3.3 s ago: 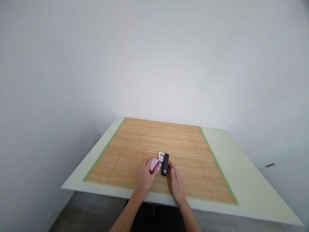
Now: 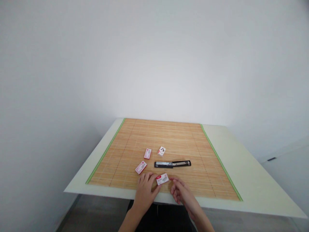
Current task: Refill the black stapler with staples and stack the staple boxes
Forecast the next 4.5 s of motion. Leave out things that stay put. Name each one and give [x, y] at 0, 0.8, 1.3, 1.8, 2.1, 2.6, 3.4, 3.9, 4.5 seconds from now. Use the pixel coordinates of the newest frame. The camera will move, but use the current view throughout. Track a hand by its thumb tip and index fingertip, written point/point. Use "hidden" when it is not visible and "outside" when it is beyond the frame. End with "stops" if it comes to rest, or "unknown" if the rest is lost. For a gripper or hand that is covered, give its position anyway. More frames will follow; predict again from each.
left hand: [159, 186]/[159, 177] [162, 185]/[163, 174] [161, 183]/[161, 172] [159, 178]/[159, 166] [159, 179]/[159, 167] [159, 179]/[160, 167] [157, 184]/[160, 175] [159, 184]/[160, 174] [161, 179]/[160, 167]
right hand: [175, 178]/[172, 179] [172, 186]/[169, 176] [172, 182]/[172, 169] [163, 163]/[160, 164] [162, 163]/[160, 164] unknown

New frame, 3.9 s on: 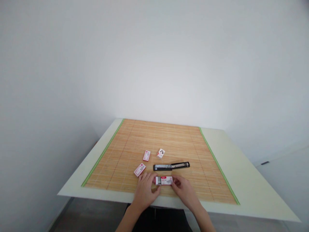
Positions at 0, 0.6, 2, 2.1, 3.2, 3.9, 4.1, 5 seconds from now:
red and white staple box with sliding tray: [165, 180] [163, 181] [158, 182] [153, 179] [147, 172] [146, 170] [147, 171] [133, 165]
red and white staple box: [147, 155] [147, 155] [147, 155] [147, 155] [147, 155] [147, 155] [147, 156] [132, 156]
left hand: [158, 187]/[159, 177] [160, 182]/[159, 169] [160, 183]/[162, 173] [155, 179]/[156, 172] [146, 176]/[144, 160] [148, 169]/[148, 158] [148, 169]/[148, 157] [137, 162]/[135, 154]
right hand: [172, 182]/[170, 179] [186, 171]/[187, 165] [173, 172]/[172, 169] stops

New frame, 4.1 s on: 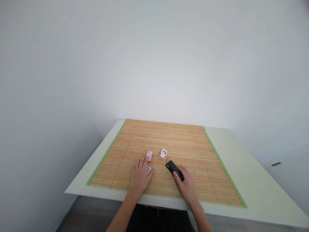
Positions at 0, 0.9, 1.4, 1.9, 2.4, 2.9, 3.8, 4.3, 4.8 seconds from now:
black stapler: [175, 171] [175, 171] [176, 171] [175, 171] [162, 172] [140, 166] stops
red and white staple box with sliding tray: [149, 171] [135, 165] [133, 167] stops
red and white staple box: [149, 156] [134, 156] [132, 155] stops
small white staple box with black picture: [163, 153] [163, 153] [159, 153] [137, 156] stops
left hand: [150, 169]/[150, 157] [139, 162]/[137, 154] [158, 157]/[162, 152] [138, 160]/[140, 153] [128, 162]/[128, 154] [130, 160]/[131, 153] [131, 160]/[131, 152] [132, 161]/[131, 151] [129, 159]/[130, 152]
right hand: [176, 173]/[175, 170] [176, 173]/[176, 170] [176, 173]/[176, 171] [176, 174]/[176, 173] [167, 185]/[164, 181] [141, 178]/[142, 168] [139, 177]/[140, 165] stops

